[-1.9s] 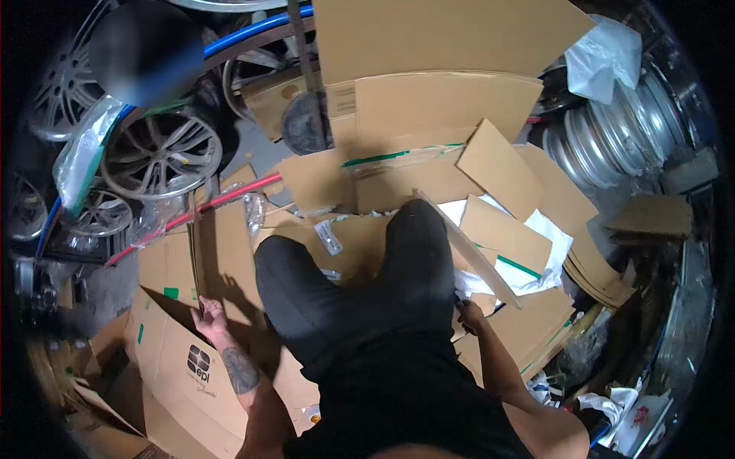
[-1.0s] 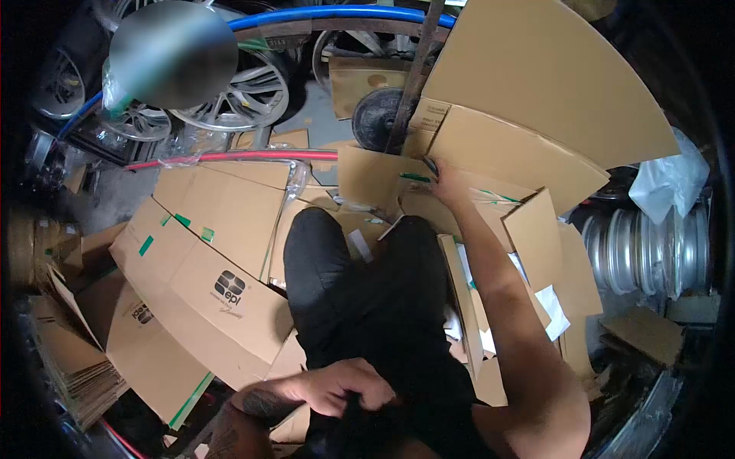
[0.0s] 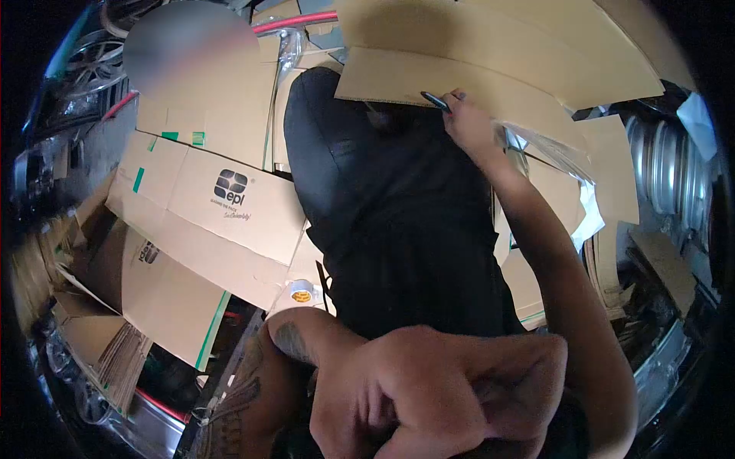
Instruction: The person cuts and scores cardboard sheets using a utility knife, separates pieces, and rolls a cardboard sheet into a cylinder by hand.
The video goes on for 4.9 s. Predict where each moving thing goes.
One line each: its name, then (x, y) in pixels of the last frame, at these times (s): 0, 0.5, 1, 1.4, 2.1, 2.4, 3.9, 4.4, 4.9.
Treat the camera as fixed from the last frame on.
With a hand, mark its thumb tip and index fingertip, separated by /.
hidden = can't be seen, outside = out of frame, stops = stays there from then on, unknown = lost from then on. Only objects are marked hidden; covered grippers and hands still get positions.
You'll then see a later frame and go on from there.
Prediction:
utility knife: (436, 102) (451, 36) outside outside (201, 43) (177, 63) (214, 182) (190, 191) (190, 160)
long cardboard sheet with epl logo and green tape: (207, 207) (207, 207) (207, 207) (207, 207) (207, 207) (202, 208) (196, 208) (196, 219) (196, 212)
plain cardboard sheet: (454, 86) (443, 41) (436, 28) outside (175, 199) (154, 235) (126, 252) (123, 276) (139, 243)
left hand: outside (426, 431)/(437, 386) (324, 198)/(322, 196) (268, 206)/(267, 199) (207, 179)/(212, 159) (210, 220)/(201, 233) (215, 201)/(196, 204) (208, 221)/(196, 219) (214, 221)/(201, 218)
right hand: (447, 112)/(444, 101) (461, 44)/(456, 31) (454, 7)/outside outside (222, 81)/(229, 40) (195, 107)/(198, 84) (193, 197)/(214, 194) (174, 207)/(188, 199) (186, 174)/(199, 160)

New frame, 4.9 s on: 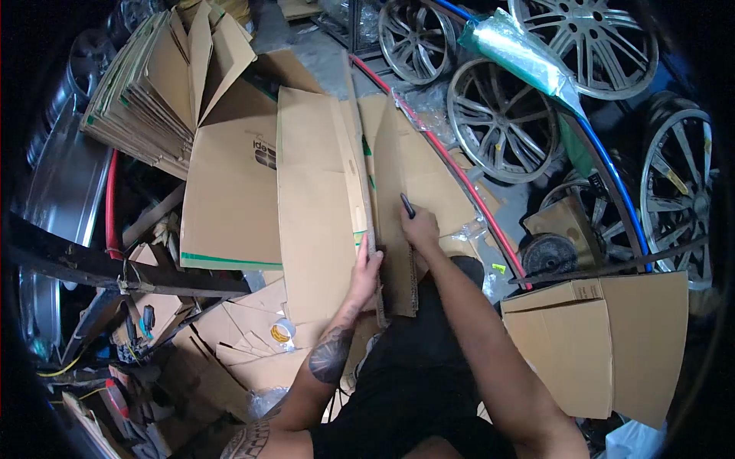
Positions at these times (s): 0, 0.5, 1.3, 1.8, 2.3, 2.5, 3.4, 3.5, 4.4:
utility knife: (409, 209) (552, 166) (578, 381) (543, 297) (538, 278) (530, 312) (530, 271) (547, 281) (458, 416)
long cardboard sheet with epl logo and green tape: (327, 207) (329, 210) (331, 211) (328, 211) (340, 294) (376, 325) (449, 347) (405, 362) outside
plain cardboard sheet: (395, 207) (502, 201) (541, 334) (540, 351) hidden hidden hidden hidden hidden
left hand: (379, 253)/(364, 234) (312, 278)/(297, 270) (314, 277)/(305, 270) (325, 219)/(324, 212) (108, 331)/(141, 286) unknown
right hand: (400, 210)/(407, 214) (546, 175)/(550, 180) (576, 384)/(583, 377) (549, 308)/(548, 296) (527, 250)/(521, 247) (526, 259)/(517, 276) (512, 241)/(496, 262) (518, 231)/(516, 268) (384, 401)/(409, 406)

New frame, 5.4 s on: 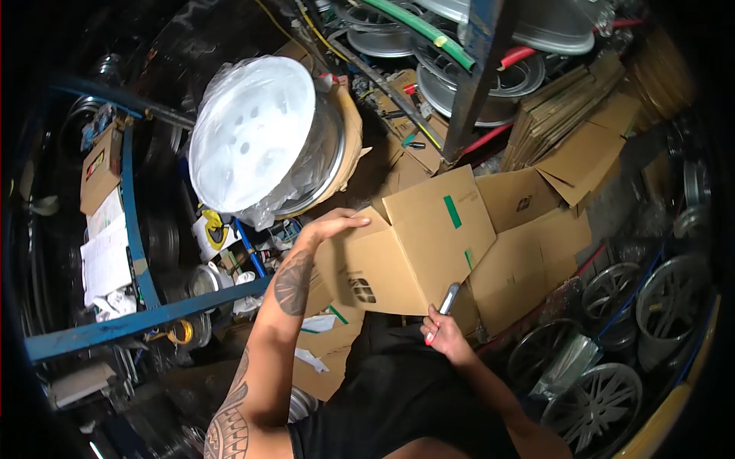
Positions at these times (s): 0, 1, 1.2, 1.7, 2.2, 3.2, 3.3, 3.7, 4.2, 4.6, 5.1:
utility knife: (443, 310) (399, 319) (411, 302) (342, 277) (335, 271) (369, 318) (370, 317) (386, 324) (419, 306) (441, 267) hidden
long cardboard sheet with epl logo and green tape: (408, 252) (342, 282) (342, 288) (335, 292) (338, 290) (346, 288) (343, 290) (354, 276) (356, 268) (357, 257) (347, 262)
left hand: (367, 222)/(366, 226) (322, 253)/(316, 248) (323, 262)/(319, 249) (318, 262)/(319, 244) (322, 260)/(322, 242) (327, 258)/(332, 246) (326, 245)/(325, 239) (345, 230)/(338, 234) (348, 229)/(345, 230) (341, 233)/(340, 233) (336, 230)/(337, 233)
right hand: (430, 307)/(432, 313) (387, 311)/(392, 315) (400, 314)/(413, 299) (341, 284)/(352, 281) (333, 275)/(345, 270) (367, 321)/(379, 316) (368, 322)/(381, 318) (385, 328)/(397, 326) (416, 314)/(421, 318) (435, 272)/(439, 267) (464, 343)/(466, 332)

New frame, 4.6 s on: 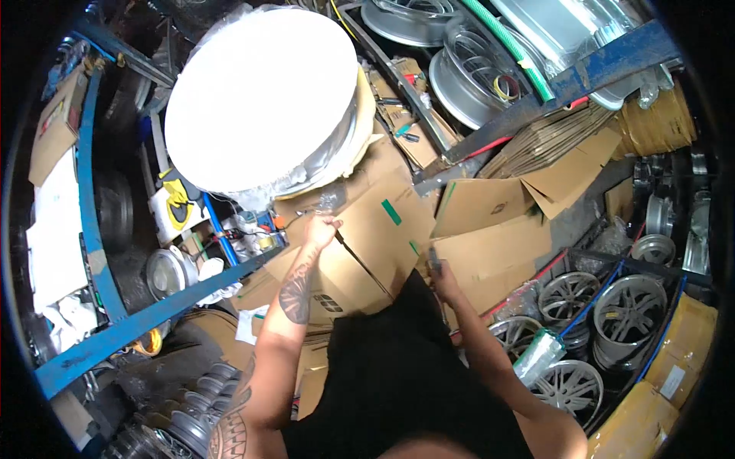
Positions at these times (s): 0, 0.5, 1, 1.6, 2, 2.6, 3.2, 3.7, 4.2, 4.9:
utility knife: (436, 266) hidden hidden (459, 350) hidden hidden hidden hidden hidden hidden
long cardboard sheet with epl logo and green tape: (356, 252) (348, 257) (348, 275) (343, 269) (338, 281) (362, 279) (442, 346) (480, 312) (536, 387) (421, 298)
left hand: (342, 224)/(337, 224) (339, 222)/(336, 224) (333, 238)/(332, 235) (323, 228)/(322, 230) (339, 228)/(336, 226) (288, 266)/(275, 267) (342, 257)/(341, 250) (436, 286)/(424, 254) (443, 440)/(401, 312) (395, 328)/(379, 319)
right hand: (431, 271)/(434, 266) (462, 342)/(462, 331) (449, 371)/(452, 365) (452, 343)/(448, 347) (346, 304)/(338, 296) (480, 315)/(475, 311) (538, 397)/(537, 391) (506, 264)/(516, 247) (614, 329)/(620, 315) (425, 317)/(431, 322)

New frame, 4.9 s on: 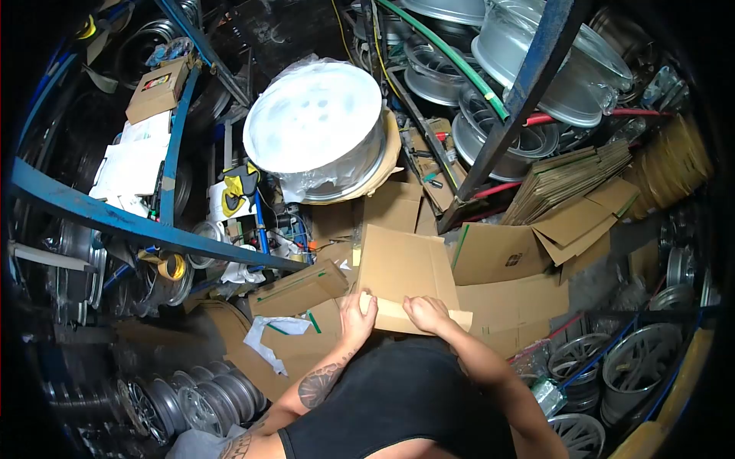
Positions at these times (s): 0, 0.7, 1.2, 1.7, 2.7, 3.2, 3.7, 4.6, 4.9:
long cardboard sheet with epl logo and green tape: (404, 281) (391, 273) (388, 268) (389, 266) (384, 262) (370, 266) (371, 263) (358, 275) (363, 283)
left hand: (376, 299)/(366, 291) (369, 304)/(365, 293) (378, 313)/(369, 303) (369, 300)/(367, 285) (354, 277)/(359, 263) (339, 297)/(340, 284) (336, 289)/(338, 271) (326, 288)/(330, 268) (332, 305)/(332, 282)
right hand: (406, 300)/(413, 313) (403, 311)/(410, 296) (397, 301)/(396, 291) (399, 292)/(399, 284) (397, 286)/(395, 273) (381, 281)/(377, 271) (382, 285)/(378, 272) (375, 300)/(371, 284) (380, 305)/(374, 283)

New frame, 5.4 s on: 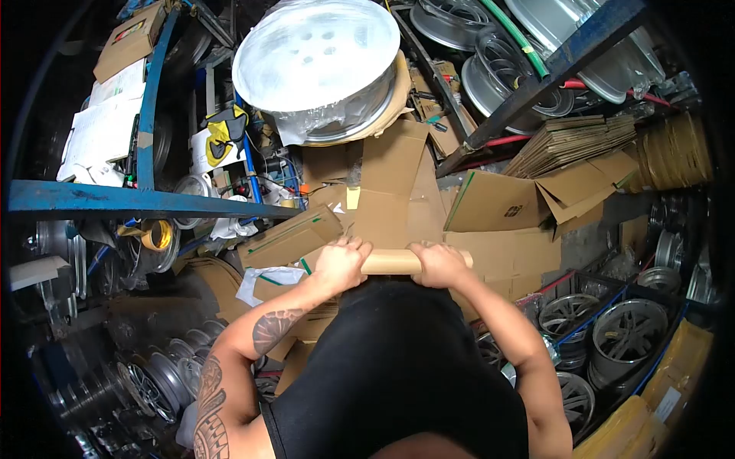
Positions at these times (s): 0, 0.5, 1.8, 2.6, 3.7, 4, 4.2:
long cardboard sheet with epl logo and green tape: (390, 247) (394, 251) (403, 272) (408, 286) (405, 276) stops
left hand: (361, 274)/(365, 249) (361, 278)/(369, 249) (377, 313)/(379, 285) (385, 327)/(389, 304) (386, 307)/(398, 272) (284, 231)/(287, 227) (363, 249)/(362, 245)
right hand: (421, 275)/(414, 253) (424, 280)/(422, 262) (430, 302)/(417, 286) (417, 310)/(422, 288) (415, 274)/(419, 280) (417, 271)/(419, 280) (413, 277)/(419, 287)

